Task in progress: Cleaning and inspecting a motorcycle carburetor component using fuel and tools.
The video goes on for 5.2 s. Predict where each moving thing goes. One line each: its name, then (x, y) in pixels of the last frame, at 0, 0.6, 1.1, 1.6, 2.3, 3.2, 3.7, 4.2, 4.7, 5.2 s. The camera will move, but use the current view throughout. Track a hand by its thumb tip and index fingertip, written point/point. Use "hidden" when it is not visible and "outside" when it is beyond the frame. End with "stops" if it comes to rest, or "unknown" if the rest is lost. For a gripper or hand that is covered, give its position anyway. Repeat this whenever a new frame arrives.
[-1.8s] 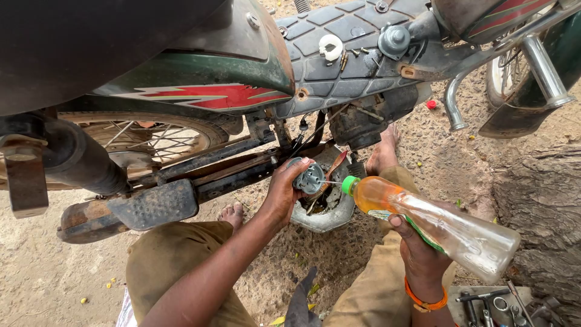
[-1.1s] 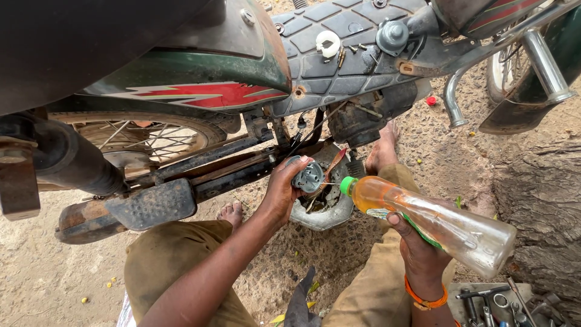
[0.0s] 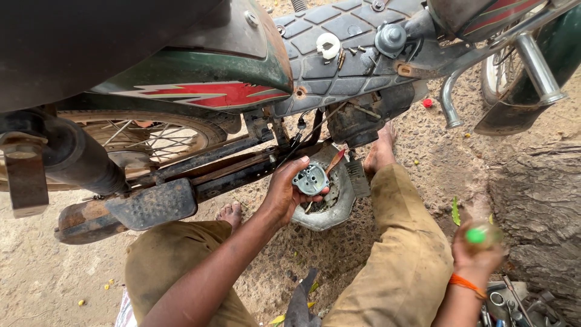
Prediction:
grey metal carburetor body: (311, 179) (312, 182) (309, 186) (301, 203) (316, 197) (309, 194) (323, 196) (304, 196) (296, 203) (290, 200)
plastic fuel bottle with green cap: (478, 240) (458, 244) (464, 263) stops
grey cloth rag: (301, 305) (301, 305) (301, 305) (301, 305) (301, 305) (301, 305) (301, 305) (306, 311) (311, 316) hidden
left hand: (304, 159)/(314, 166) (306, 162)/(317, 167) (305, 167)/(310, 168) (298, 181)/(304, 189) (306, 201)/(308, 190) (319, 187)/(325, 176) (321, 175)/(334, 179) (288, 151)/(316, 177) (288, 156)/(313, 185) (277, 152)/(305, 181)
right hand: (495, 233)/(483, 221) (463, 246)/(445, 239) (474, 258)/(456, 255) (490, 260)/(481, 256) (378, 236)/(378, 228) (363, 228)/(362, 222) (333, 250)/(333, 236) unknown

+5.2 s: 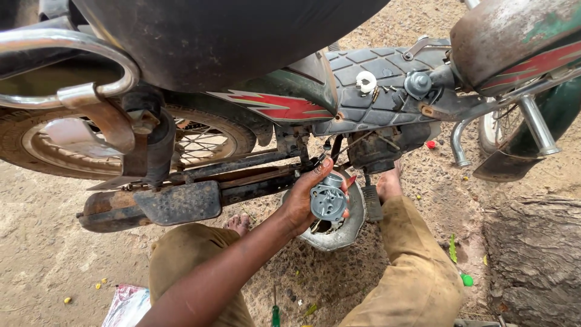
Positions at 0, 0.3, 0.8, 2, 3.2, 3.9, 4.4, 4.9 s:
grey metal carburetor body: (328, 201) (330, 198) (334, 190) (334, 192) (320, 194) (322, 197) (328, 199) (333, 201)
green-handled screwdriver: (275, 309) (271, 308) hidden hidden hidden (286, 314) stops
small brass jet: (376, 95) (376, 95) (376, 95) hidden (413, 188) (404, 187) (341, 206) (334, 206)
left hand: (322, 158)/(342, 187) (325, 156)/(345, 182) (326, 150)/(345, 174) (329, 154)/(344, 179) (314, 159)/(330, 177) (316, 160)/(332, 181) (325, 166)/(332, 185) (334, 172)/(336, 188)
right hand: (391, 145)/(378, 150) (389, 143)/(378, 145) (409, 129)/(413, 120) (401, 175)/(412, 175) (408, 192)/(450, 197) (400, 192)/(429, 188) (350, 213)/(353, 208) (340, 210)/(346, 210)

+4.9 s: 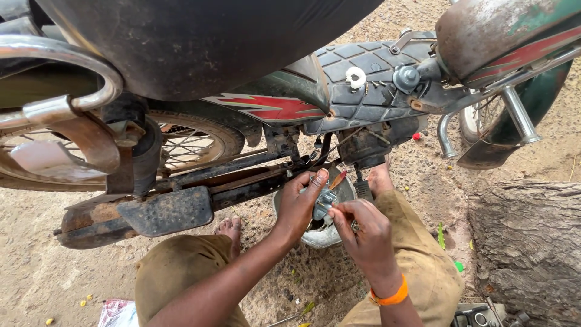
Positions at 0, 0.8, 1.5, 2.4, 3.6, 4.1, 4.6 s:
small brass jet: (326, 207) (332, 208) (332, 212) (339, 214) (339, 200) (340, 207) (343, 204)
small brass jet: (366, 87) (366, 87) (366, 87) (366, 87) hidden (372, 233) hidden
right hand: (332, 211)/(337, 210) (337, 207)/(344, 214) (338, 207)/(344, 217) (343, 212)/(354, 209) (385, 107)/(400, 92) (381, 237)/(378, 227) (383, 247)/(368, 232)

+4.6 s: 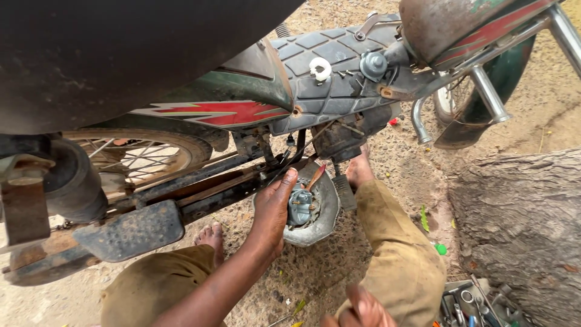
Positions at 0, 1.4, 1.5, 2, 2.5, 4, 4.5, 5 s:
small brass jet: hidden (321, 222) (319, 223) (311, 223) stops
left hand: (292, 173)/(303, 188) (291, 181)/(304, 198) (291, 181)/(303, 198) (297, 186)/(303, 204) (300, 188)/(305, 203) (298, 185)/(303, 201) stops
right hand: (360, 247)/(345, 233) (325, 227)/(330, 223) (324, 227)/(329, 224) (316, 226)/(328, 220) (315, 223)/(325, 210) (315, 219)/(326, 203) (316, 220)/(325, 213) (316, 219)/(324, 210)

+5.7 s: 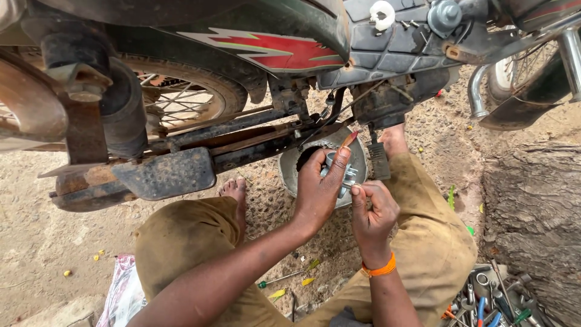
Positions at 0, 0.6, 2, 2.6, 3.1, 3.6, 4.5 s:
grey metal carburetor body: (343, 176) (343, 175) (344, 182) (352, 160) (352, 184) (354, 205) (351, 267)
grey cloth rag: (347, 320) (347, 320) (347, 320) (347, 320) (347, 320) (347, 320) (365, 284)
green-handled screwdriver: (279, 279) (279, 279) (279, 279) hidden hidden outside hidden
left hand: (346, 152)/(346, 163) (345, 153)/(343, 165) (337, 154)/(340, 173) (340, 123)/(355, 144) (359, 150)/(367, 155) (369, 181)/(367, 167) (373, 246)/(366, 247)
right hand: (354, 186)/(356, 191) (354, 185)/(356, 189) (352, 189)/(353, 197) (265, 222)/(266, 223) (267, 250)/(266, 248) outside/(393, 315) (379, 296)/(380, 277)

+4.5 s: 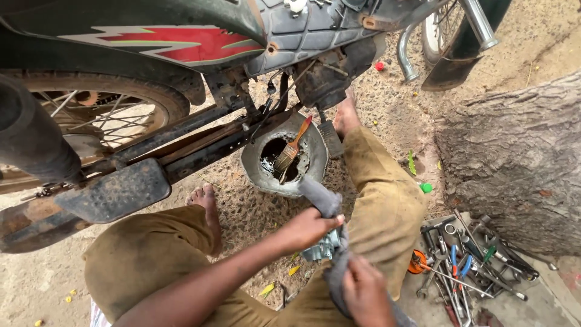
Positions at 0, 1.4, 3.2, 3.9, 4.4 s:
grey metal carburetor body: (322, 245) (304, 239) (248, 192) (246, 205) (250, 209)
grey cloth rag: (338, 259) (343, 255) (296, 288) stops
green-handled screwdriver: hidden (443, 315) (311, 259) stops
left hand: (338, 220)/(334, 224) (327, 216)/(325, 224) (211, 178)/(236, 163) (213, 195)/(234, 177) (220, 199)/(237, 184)
right hand: (354, 267)/(352, 249) (374, 272)/(380, 262) (333, 295)/(340, 278) unknown

